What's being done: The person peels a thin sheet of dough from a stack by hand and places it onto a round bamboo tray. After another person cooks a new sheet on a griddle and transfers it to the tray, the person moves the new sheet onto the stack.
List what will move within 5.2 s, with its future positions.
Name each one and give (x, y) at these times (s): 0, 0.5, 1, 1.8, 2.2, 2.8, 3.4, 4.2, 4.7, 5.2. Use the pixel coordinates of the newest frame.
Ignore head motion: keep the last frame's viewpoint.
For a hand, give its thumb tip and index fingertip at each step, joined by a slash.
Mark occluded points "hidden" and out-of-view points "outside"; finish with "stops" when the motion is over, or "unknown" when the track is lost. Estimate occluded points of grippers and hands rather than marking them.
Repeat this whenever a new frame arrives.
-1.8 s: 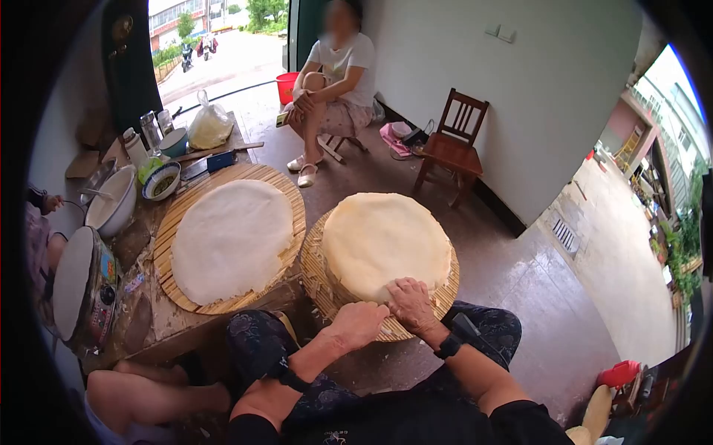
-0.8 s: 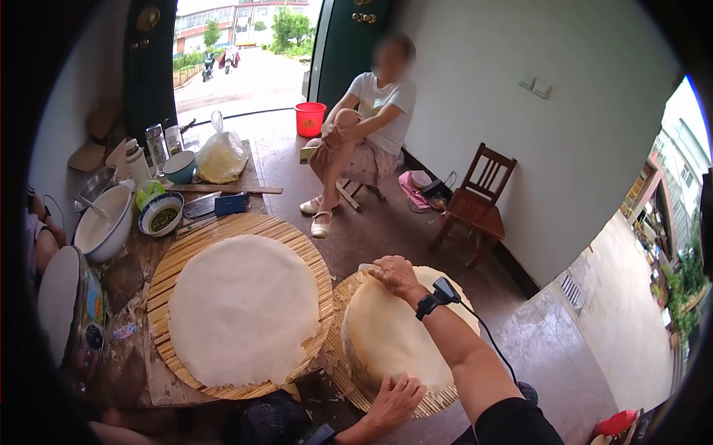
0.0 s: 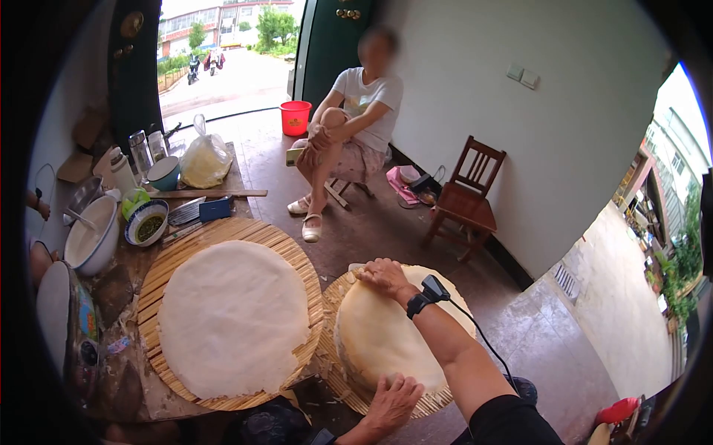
left hand: (410, 399)/(417, 387) (410, 401)/(418, 387) (409, 401)/(419, 387) (409, 400)/(419, 387) (408, 399)/(418, 388) (398, 395)/(406, 388) (391, 393)/(396, 389) (389, 393)/(394, 389) (383, 390)/(386, 386) (383, 389)/(385, 383)
right hand: (362, 276)/(365, 274) (361, 279)/(362, 277) (361, 278)/(364, 276) (377, 282)/(384, 269) (388, 294)/(392, 281) (406, 382)/(406, 364) (414, 404)/(416, 386) (412, 408)/(414, 393) (407, 388)/(406, 376) (364, 363)/(361, 349)

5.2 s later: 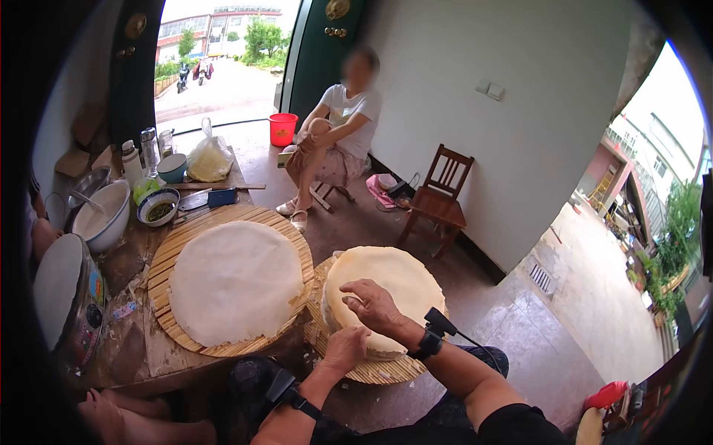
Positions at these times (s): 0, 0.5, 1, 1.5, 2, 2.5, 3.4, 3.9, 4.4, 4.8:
left hand: (364, 337)/(366, 333) (362, 338)/(359, 337) (362, 339)/(360, 336) (362, 338)/(361, 335) (363, 341)/(358, 341) (368, 344)/(363, 346) (372, 348)/(368, 349) (375, 351)/(368, 354) (361, 351)/(370, 347) (183, 306)/(178, 290)
right hand: (347, 300)/(345, 290) (341, 309)/(339, 298) (342, 311)/(339, 300) (342, 309)/(338, 297) (333, 308)/(330, 299) (338, 311)/(333, 300) (324, 302)/(321, 292) (319, 301)/(317, 293) (332, 298)/(327, 289) (339, 302)/(335, 295)

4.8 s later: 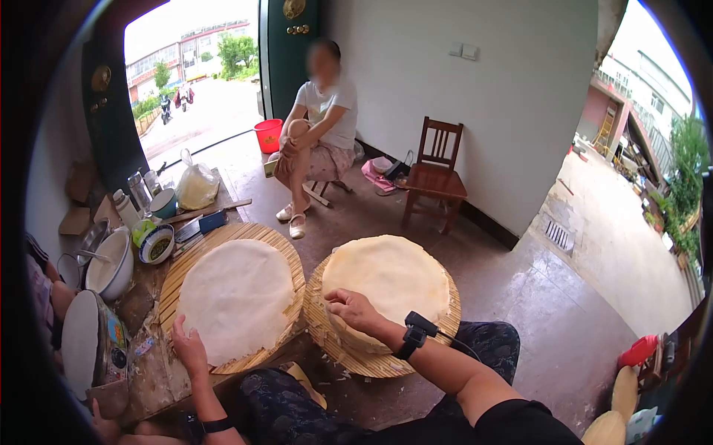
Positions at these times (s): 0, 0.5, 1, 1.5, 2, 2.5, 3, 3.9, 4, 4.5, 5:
thin round white dough sheet: (235, 300) (235, 300) (241, 298) (251, 291) (254, 288) (254, 289) (272, 307) (326, 291) (353, 281) (389, 289) (393, 290)
left hand: (191, 332)/(184, 319) (184, 332)/(177, 319) (185, 331)/(181, 318) (194, 328)/(192, 315) (202, 329)/(200, 317) (298, 364)/(299, 352) (265, 361)/(272, 351) (306, 341)/(299, 327) (332, 330)/(326, 318) (370, 330)/(368, 330) (369, 328)/(369, 328)
right hand: (328, 305)/(325, 298) (309, 306)/(307, 300) (303, 303)/(302, 300) (311, 286)/(313, 282) (306, 264)/(314, 255) (301, 267)/(302, 257) (332, 294)/(323, 291) (382, 259)/(377, 251) (415, 255)/(410, 245) (443, 277)/(441, 271) (449, 276)/(448, 274)

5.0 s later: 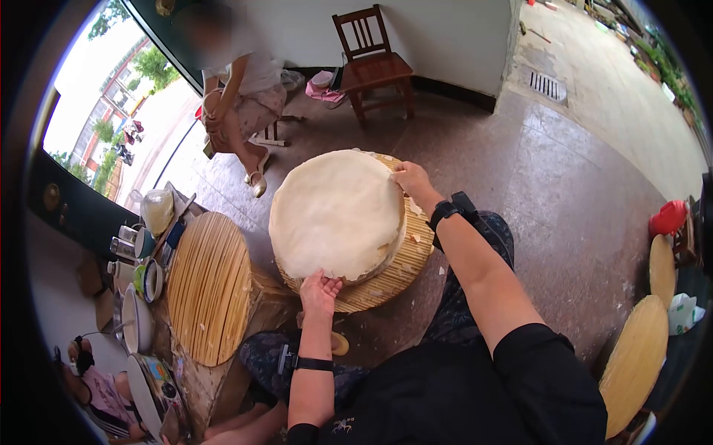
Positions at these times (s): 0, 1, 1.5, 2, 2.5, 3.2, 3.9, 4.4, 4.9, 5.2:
left hand: (319, 269)/(322, 268) (316, 278)/(318, 280) (297, 276)/(280, 269) (297, 274)/(284, 263) (295, 273)/(280, 260) (286, 276)/(278, 264) (281, 279)/(273, 266) (287, 279)/(281, 267) (290, 279)/(285, 268) (292, 274)/(287, 263)
right hand: (392, 177)/(394, 173) (378, 198)/(380, 186) (381, 188)/(386, 170) (381, 191)/(385, 173) (380, 190)/(385, 173) (354, 352)/(344, 346) (379, 345)/(372, 340) (378, 351)/(369, 344) (381, 349)/(373, 343) (384, 348)/(375, 341)

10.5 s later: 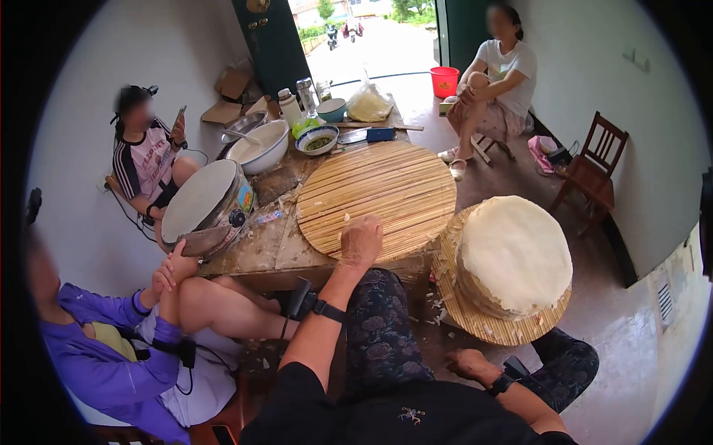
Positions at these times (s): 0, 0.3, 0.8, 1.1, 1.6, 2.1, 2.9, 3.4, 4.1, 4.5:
left hand: (382, 234)/(376, 223) (357, 223)/(352, 210) (329, 248)/(329, 243) (355, 234)/(352, 219) (376, 227)/(370, 210) (379, 236)/(369, 213) (418, 248)/(423, 231) (358, 244)/(357, 227) (355, 201)/(342, 193) (323, 212)/(308, 205)

